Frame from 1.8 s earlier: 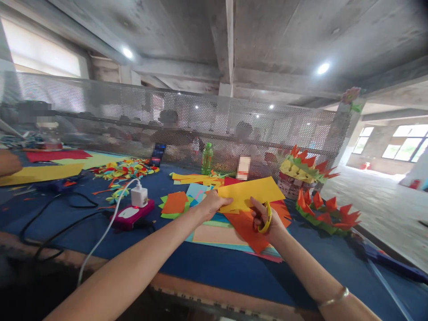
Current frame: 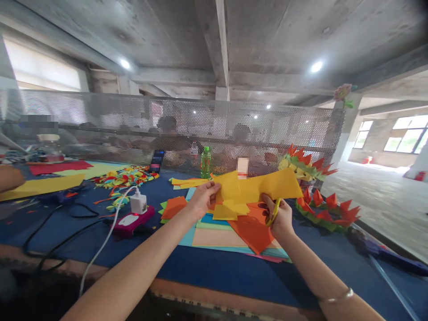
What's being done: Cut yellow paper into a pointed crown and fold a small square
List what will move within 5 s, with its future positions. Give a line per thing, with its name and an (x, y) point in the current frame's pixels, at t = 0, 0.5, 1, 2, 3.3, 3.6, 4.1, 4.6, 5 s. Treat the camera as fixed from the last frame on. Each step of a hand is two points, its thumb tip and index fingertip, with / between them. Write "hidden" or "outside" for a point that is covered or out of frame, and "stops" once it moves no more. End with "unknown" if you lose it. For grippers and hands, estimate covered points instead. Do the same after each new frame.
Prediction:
yellow-handled scissors: (273, 212) (269, 216) (269, 214) (267, 217) stops
left hand: (223, 185)/(219, 187) (230, 194)/(223, 195) (227, 192)/(221, 193) stops
right hand: (261, 195)/(268, 199) (255, 196)/(260, 200) (256, 197)/(264, 200) (252, 198)/(260, 202) (252, 199)/(260, 201) (252, 198)/(260, 202) (252, 198)/(261, 203) (253, 197)/(260, 202) (251, 198)/(258, 202)

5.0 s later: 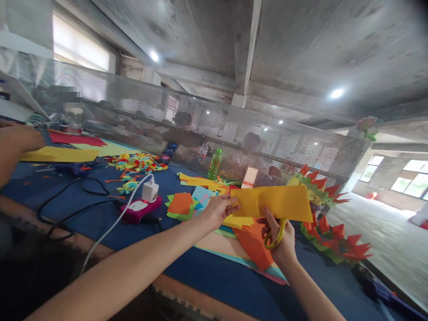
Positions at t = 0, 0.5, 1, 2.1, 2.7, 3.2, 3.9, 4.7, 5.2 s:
yellow-handled scissors: (275, 233) (274, 232) (273, 233) (272, 229) (263, 231) (256, 231) stops
wide yellow paper strip: (271, 202) (270, 198) (276, 202) (255, 189) (248, 181) (238, 184) (243, 191) stops
right hand: (263, 211)/(268, 216) (260, 212)/(267, 215) (258, 214)/(265, 217) (263, 209)/(257, 216) (250, 221)/(249, 232) (245, 226)/(249, 230) (252, 218)/(251, 231) unknown

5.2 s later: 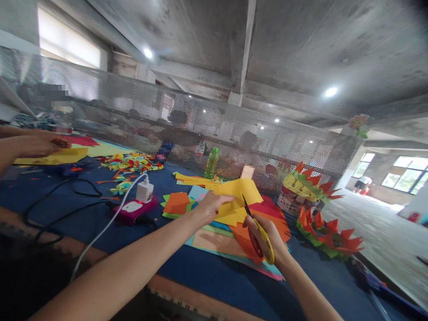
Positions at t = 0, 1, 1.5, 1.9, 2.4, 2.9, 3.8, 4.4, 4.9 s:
wide yellow paper strip: (240, 192) (238, 192) (237, 193) (238, 195) (242, 197) (241, 197) (238, 198) (242, 201) (243, 201)
left hand: (237, 200)/(237, 194) (238, 199)/(236, 194) (238, 199)/(236, 193) (239, 200)/(239, 196) (242, 204)/(241, 198) (241, 204)/(241, 199) (240, 206)/(240, 199) (242, 209)/(244, 204) (243, 209)/(245, 205)

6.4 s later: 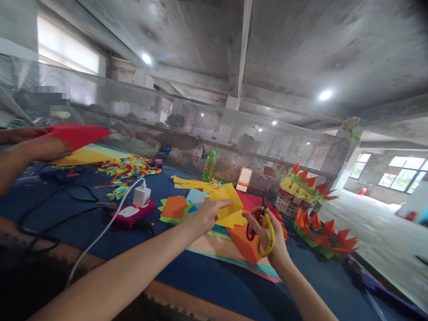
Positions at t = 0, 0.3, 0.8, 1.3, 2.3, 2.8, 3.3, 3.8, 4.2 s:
yellow-handled scissors: (261, 226) (263, 225) (265, 225) (263, 225) (260, 228) (251, 233) stops
wide yellow paper strip: (229, 198) (236, 204) (237, 205) (233, 212) (234, 211) (225, 207) (225, 205) (231, 201) (233, 202)
left hand: (236, 201)/(232, 197) (242, 208)/(238, 203) (244, 210)/(242, 203) (234, 199)/(232, 201) (236, 202)/(233, 203) (227, 199)/(226, 197) stops
right hand: (246, 215)/(251, 217) (248, 214)/(256, 215) (248, 214)/(259, 214) (246, 217)/(257, 216) (241, 220)/(253, 218) (243, 223)/(240, 235) (241, 224)/(240, 237) stops

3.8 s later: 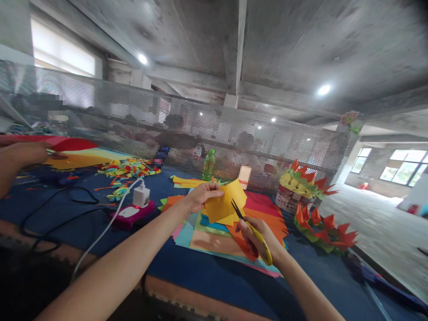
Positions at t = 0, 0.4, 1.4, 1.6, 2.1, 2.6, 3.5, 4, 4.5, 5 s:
wide yellow paper strip: (229, 199) (231, 199) (232, 200) (235, 199) (234, 205) (237, 202) (238, 201) (236, 204) stops

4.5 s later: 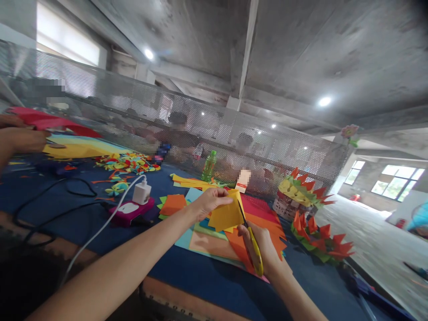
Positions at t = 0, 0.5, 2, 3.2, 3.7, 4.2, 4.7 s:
yellow-handled scissors: (249, 235) (248, 238) (249, 239) (249, 240) (275, 233) (274, 255) (274, 255)
wide yellow paper strip: (234, 208) (236, 208) (233, 218) (240, 221) (242, 228) (240, 227) (243, 228)
small yellow paper square: hidden hidden hidden (222, 230) (215, 217) stops
left hand: (234, 200)/(229, 203) (233, 202)/(227, 203) (235, 211)/(230, 210) (233, 216)/(229, 213) (224, 206)/(219, 203) stops
right hand: (238, 225)/(242, 238) (236, 229)/(242, 239) (238, 229)/(245, 242) (239, 224)/(243, 244) (271, 231)/(275, 235) (246, 225)/(247, 218) (246, 229)/(246, 225)

